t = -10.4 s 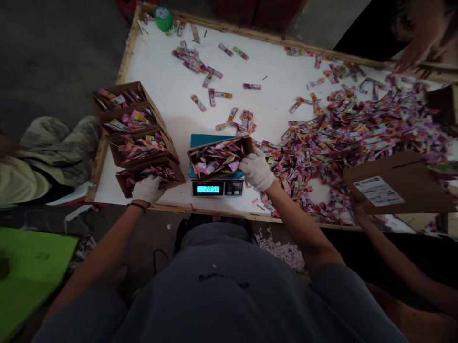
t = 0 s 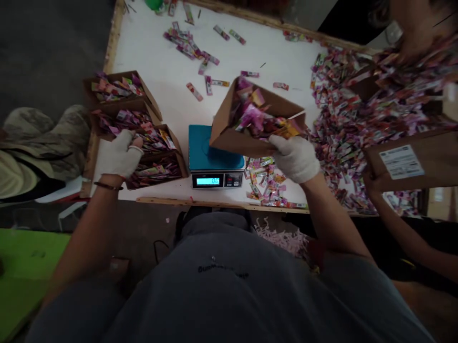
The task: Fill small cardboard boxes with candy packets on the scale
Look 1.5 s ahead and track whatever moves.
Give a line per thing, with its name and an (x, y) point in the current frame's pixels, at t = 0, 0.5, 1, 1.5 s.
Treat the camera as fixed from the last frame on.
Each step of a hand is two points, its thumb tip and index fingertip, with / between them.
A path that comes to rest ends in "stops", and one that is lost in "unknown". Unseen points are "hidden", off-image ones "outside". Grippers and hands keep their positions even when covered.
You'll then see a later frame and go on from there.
small cardboard box of candy: (152, 170) (152, 170) (142, 164) (138, 166)
small cardboard box of candy: (258, 119) (220, 148) stops
left hand: (141, 143)/(136, 138) (176, 156)/(173, 146) (160, 177)/(163, 170) (169, 167)/(170, 160)
right hand: (269, 150)/(258, 144) (246, 161)/(227, 158) (233, 155)/(230, 134) (249, 142)/(242, 142)

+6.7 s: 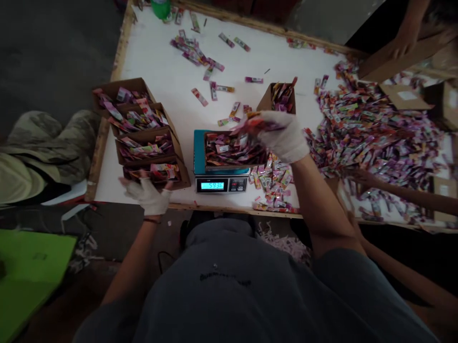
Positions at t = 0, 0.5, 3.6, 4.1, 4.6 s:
small cardboard box of candy: (154, 174) (154, 168) (146, 150) stops
small cardboard box of candy: (233, 150) (233, 150) (148, 189) (149, 181) (150, 173)
small cardboard box of candy: (278, 102) (278, 102) (233, 147) (235, 150) (235, 150)
handful of candy packets: (256, 125) (303, 140) hidden hidden hidden
left hand: (171, 182)/(146, 172) (173, 179)/(175, 167) (133, 187)/(123, 189) unknown
right hand: (247, 131)/(242, 125) (293, 153)/(280, 141) (251, 165)/(247, 166) unknown

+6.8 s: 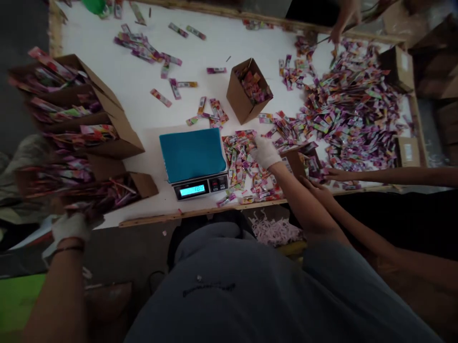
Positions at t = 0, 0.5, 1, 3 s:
small cardboard box of candy: (303, 164) (293, 163) (222, 152) (201, 152)
right hand: (245, 154)/(244, 148) (292, 169)/(289, 168) (218, 168)/(211, 169) (205, 135)/(198, 131)

